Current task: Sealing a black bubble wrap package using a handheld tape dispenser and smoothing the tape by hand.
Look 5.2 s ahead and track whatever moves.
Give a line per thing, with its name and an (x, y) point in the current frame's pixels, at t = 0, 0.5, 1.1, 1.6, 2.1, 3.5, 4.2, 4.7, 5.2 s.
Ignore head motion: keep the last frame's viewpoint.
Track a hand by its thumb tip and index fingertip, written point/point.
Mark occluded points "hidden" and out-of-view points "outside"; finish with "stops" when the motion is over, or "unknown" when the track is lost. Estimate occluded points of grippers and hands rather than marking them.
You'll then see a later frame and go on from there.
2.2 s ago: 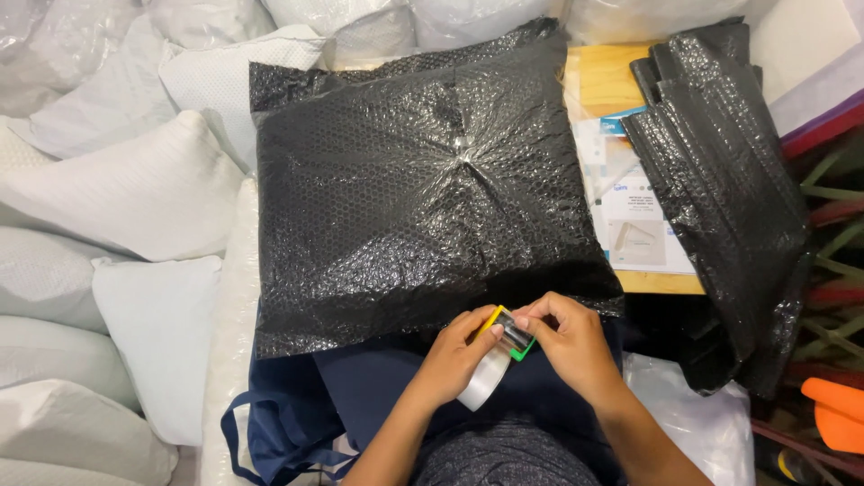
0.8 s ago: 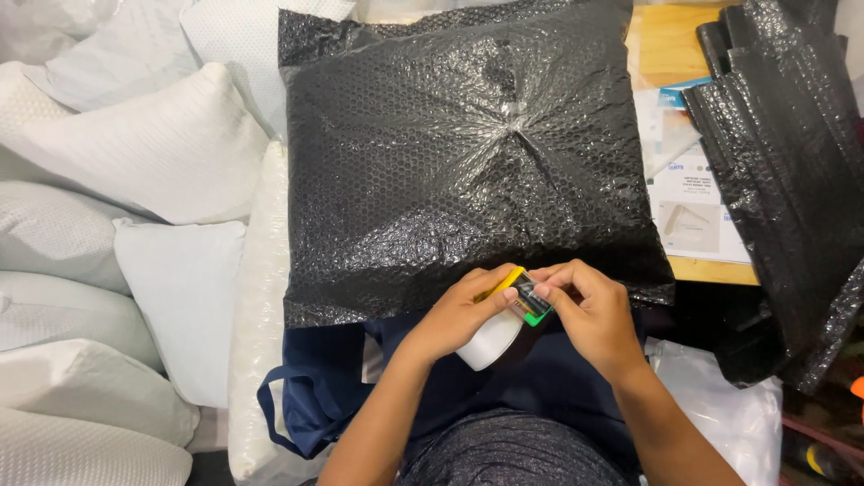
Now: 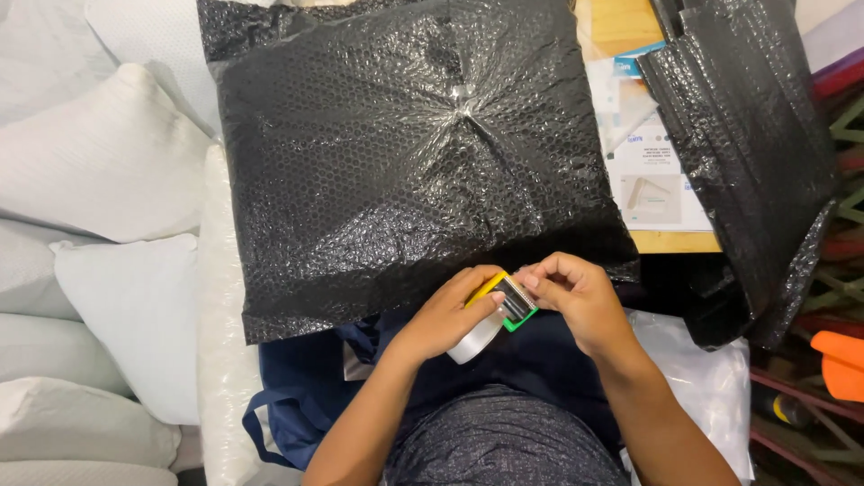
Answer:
handheld tape dispenser: (490, 316) (481, 317) (478, 318) (487, 316) (510, 351) (674, 205) stops
piece of clear tape: hidden hidden hidden hidden (514, 285) (459, 318) (542, 313) (462, 313) (480, 308)
left hand: (504, 294)/(510, 270) (498, 299)/(497, 280) (495, 302)/(492, 282) (501, 321)/(495, 295) (518, 381)/(518, 329) (452, 319)/(463, 286) (548, 305)/(545, 292) (443, 312)/(438, 247) (473, 298)/(448, 248)
right hand: (521, 277)/(523, 283) (510, 288)/(512, 292) (509, 284)/(510, 291) (507, 300)/(516, 309) (518, 274)/(529, 287) (686, 213)/(683, 206) (538, 300)/(546, 261) (536, 322)/(504, 309) (495, 308)/(494, 311)

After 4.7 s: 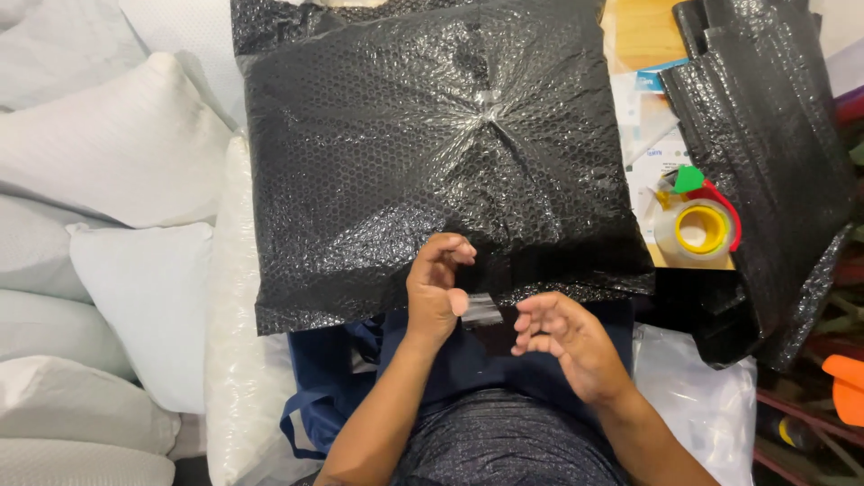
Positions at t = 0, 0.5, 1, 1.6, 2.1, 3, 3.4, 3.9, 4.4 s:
piece of clear tape: (481, 309) (496, 306) (509, 302) (507, 335) (565, 256) (550, 230) (548, 228) (554, 224) (572, 198)
left hand: (462, 307)/(459, 243) (489, 296)/(468, 244) (494, 307)/(500, 306) (502, 333)/(503, 328) (478, 260)/(468, 223) (502, 261)/(493, 234) (494, 265)/(491, 239) (503, 263)/(497, 238) (495, 259)/(489, 246)
right hand: (552, 323)/(519, 309) (511, 307)/(509, 310) (515, 310)/(516, 291) (510, 340)/(512, 337) (558, 263)/(576, 259) (522, 251)/(555, 240) (520, 247)/(551, 237) (523, 242)/(557, 234) (521, 230)/(576, 211)

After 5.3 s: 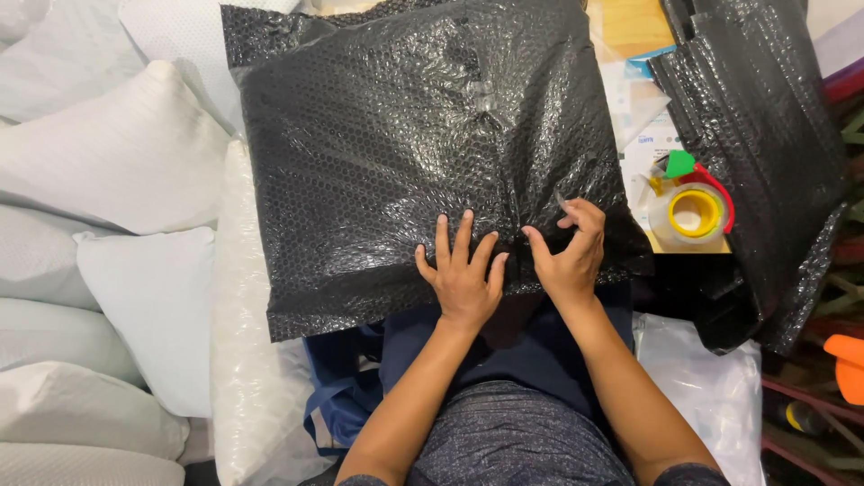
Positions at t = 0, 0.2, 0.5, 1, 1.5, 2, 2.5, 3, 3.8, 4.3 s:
piece of clear tape: (560, 201) (561, 203) (550, 232) (521, 246) (513, 242) (513, 238) (513, 237) (514, 236) (519, 236) (523, 235)
left hand: (505, 251)/(496, 235) (505, 248)/(498, 231) (507, 247)/(500, 230) (512, 247)/(503, 226) (509, 247)/(502, 225) (504, 248)/(502, 225) (503, 250)/(503, 223) (502, 252)/(490, 219) (510, 233)/(485, 217) (522, 226)/(488, 215)
right hand: (528, 225)/(566, 210) (528, 226)/(566, 212) (544, 237)/(556, 236) (523, 246)/(534, 245) (510, 246)/(524, 245) (508, 243)/(521, 244) (507, 241)/(522, 244) (506, 240)/(525, 244) (522, 243)/(546, 244) (522, 245)/(545, 249)

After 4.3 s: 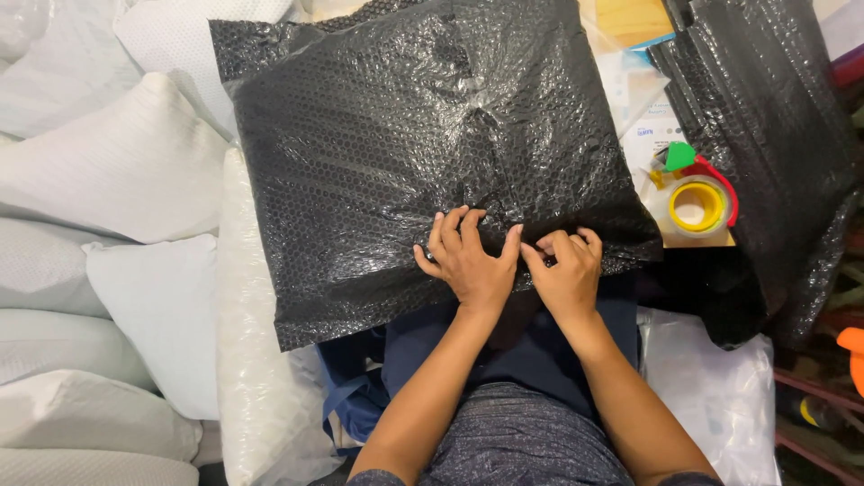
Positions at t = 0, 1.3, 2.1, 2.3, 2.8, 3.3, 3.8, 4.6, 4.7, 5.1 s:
left hand: (517, 227)/(481, 217) (423, 313)/(436, 293) (419, 305)/(420, 304) (418, 307)/(419, 302) (411, 301)/(414, 296) (412, 298)/(415, 294) (413, 301)/(417, 297) (416, 291)/(419, 285) (411, 297)/(416, 290) (319, 336)/(319, 323)
right hand: (519, 246)/(541, 249) (564, 266)/(563, 268) (525, 286)/(506, 284) (509, 280)/(503, 279) (507, 273)/(507, 278) (510, 266)/(506, 271) (500, 273)/(494, 272) (447, 288)/(443, 287) (446, 282)/(446, 284) (452, 277)/(449, 278)

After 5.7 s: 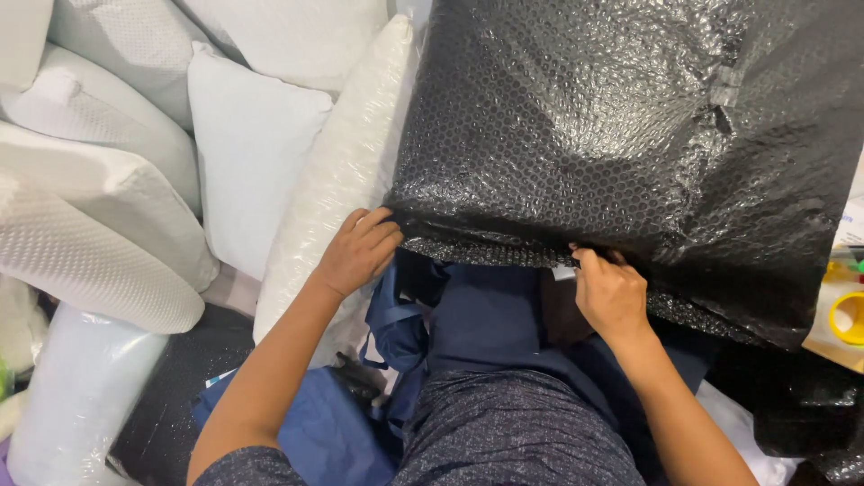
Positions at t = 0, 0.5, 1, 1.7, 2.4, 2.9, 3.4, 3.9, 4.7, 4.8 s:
handheld tape dispenser: (848, 308) (848, 308) (848, 308) (848, 308) (848, 308) (848, 308) (844, 303) (828, 341) (605, 342) (602, 344)
black bubble wrap package: (628, 146) (621, 147) (624, 140) (639, 133) (647, 133) (651, 135) (692, 150) (667, 156) stops
left hand: (400, 242)/(401, 235) (377, 227)/(387, 219) (370, 210)/(378, 211) (566, 244)/(568, 248) (569, 250)/(564, 248) (581, 248)/(565, 253) (601, 295)/(596, 269) (671, 337)/(692, 301) (618, 343)/(618, 291) (621, 346)/(622, 294)
right hand: (584, 262)/(580, 258) (583, 263)/(583, 255) (579, 258)/(580, 252) (598, 275)/(595, 266) (791, 314)/(781, 307) (783, 303)/(813, 303) (851, 315)/outside (862, 353)/outside (640, 331)/(650, 323) (643, 325)/(650, 329)

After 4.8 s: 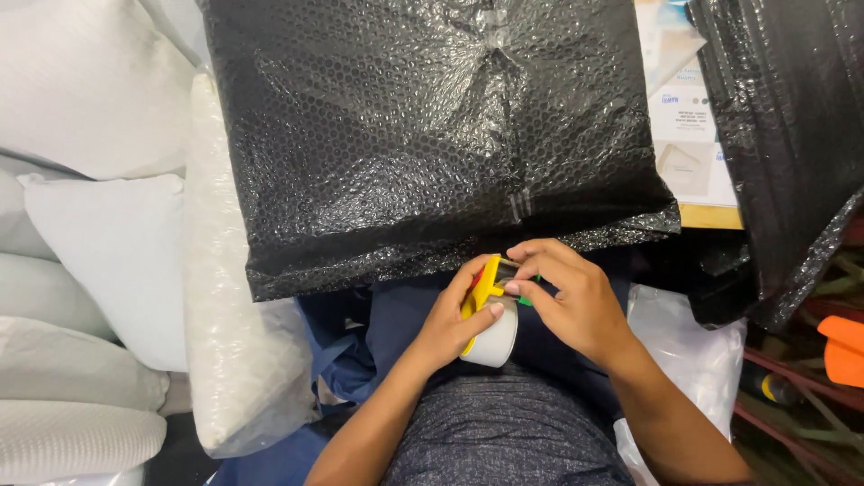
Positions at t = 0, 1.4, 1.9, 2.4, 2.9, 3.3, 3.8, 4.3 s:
handheld tape dispenser: (493, 312) (495, 325) (486, 323) (483, 330) (487, 338) (488, 325) (522, 295) (626, 266)
piece of clear tape: hidden hidden hidden hidden hidden (512, 315) (585, 339) hidden
left hand: (506, 308)/(497, 256) (501, 297)/(511, 281) (506, 310)/(501, 289) (500, 328)/(496, 302) (504, 341)/(501, 312) (506, 348)/(499, 307) (516, 276)/(532, 251) (603, 202)/(645, 223)
right hand: (511, 282)/(517, 283) (530, 274)/(536, 283) (517, 290)/(522, 296) (513, 308)/(515, 305) (510, 316)/(513, 317) (506, 310)/(517, 319) (594, 321)/(570, 314) (651, 281)/(639, 277)

